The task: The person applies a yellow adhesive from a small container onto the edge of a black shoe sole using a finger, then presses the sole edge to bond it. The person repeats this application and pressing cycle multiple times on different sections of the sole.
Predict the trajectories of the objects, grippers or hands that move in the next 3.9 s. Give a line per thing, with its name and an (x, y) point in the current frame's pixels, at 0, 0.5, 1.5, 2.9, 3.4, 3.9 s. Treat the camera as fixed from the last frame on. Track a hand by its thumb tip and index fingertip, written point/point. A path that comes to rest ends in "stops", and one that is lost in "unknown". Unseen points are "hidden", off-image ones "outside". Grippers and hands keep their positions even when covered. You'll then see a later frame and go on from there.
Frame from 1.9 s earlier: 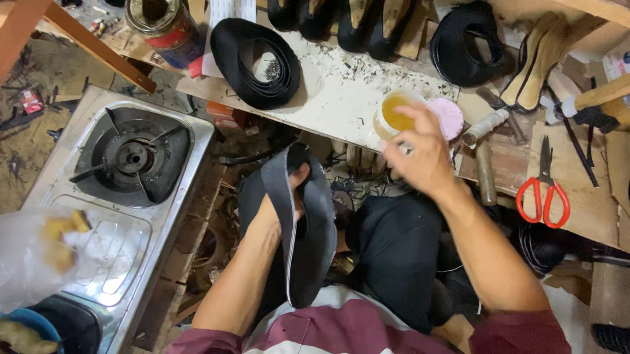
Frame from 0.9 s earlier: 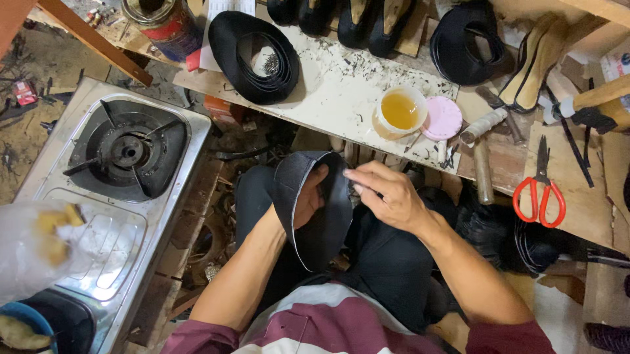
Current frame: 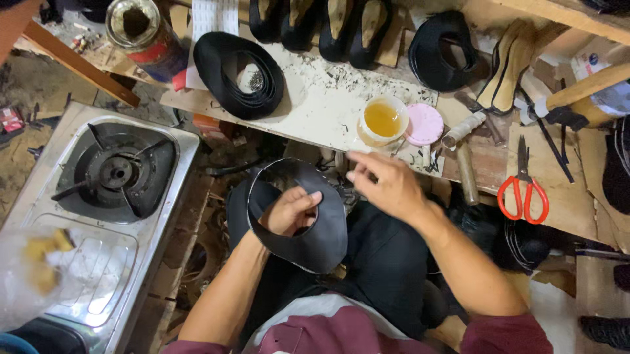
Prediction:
black leather shoe upper: (307, 222) (298, 218) (296, 202) (310, 174) (280, 210) (275, 205)
left hand: (319, 190)/(309, 205) (312, 190)/(308, 199) (310, 200)/(314, 216) (332, 172)/(327, 183) (307, 215)/(320, 219) (301, 202)/(313, 208)
right hand: (354, 179)/(352, 156) (352, 209)/(342, 190) (370, 149)/(380, 121) (364, 177)/(351, 171) (346, 215)/(335, 206) (353, 217)/(336, 209)

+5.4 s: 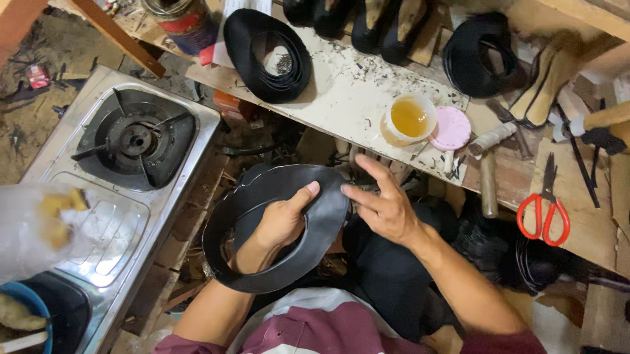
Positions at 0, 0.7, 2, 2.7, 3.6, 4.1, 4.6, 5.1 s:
black leather shoe upper: (285, 224) (293, 213) (318, 214) (311, 201) (308, 186) (318, 175) (322, 180) (312, 181)
left hand: (311, 186)/(325, 189) (304, 185)/(309, 180) (331, 198)/(336, 211) (327, 178)/(312, 196) (331, 185)/(332, 194) (335, 188)/(346, 188) (339, 193)/(350, 194) (330, 181)/(334, 186)
right hand: (360, 202)/(344, 190) (391, 147)/(403, 122) (361, 208)/(357, 190) (364, 219)/(351, 209) (363, 203)/(362, 179) (360, 221)/(347, 215) (364, 211)/(351, 209) (363, 237)/(351, 226)

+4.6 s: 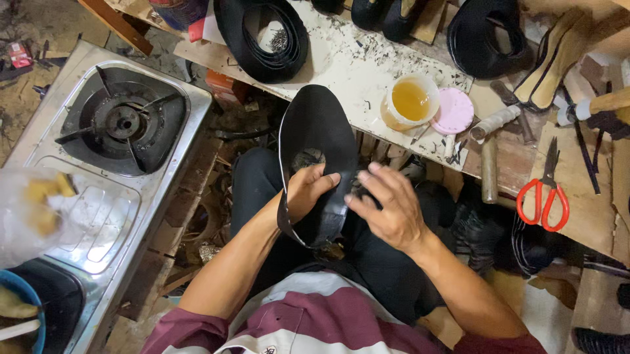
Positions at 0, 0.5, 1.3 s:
black leather shoe upper: (319, 165) (309, 167) (428, 209)
left hand: (336, 178)/(348, 180) (327, 167)/(332, 171) (301, 152)/(301, 139)
right hand: (362, 197)/(349, 195) (361, 223)/(349, 213) (430, 280)/(499, 274)

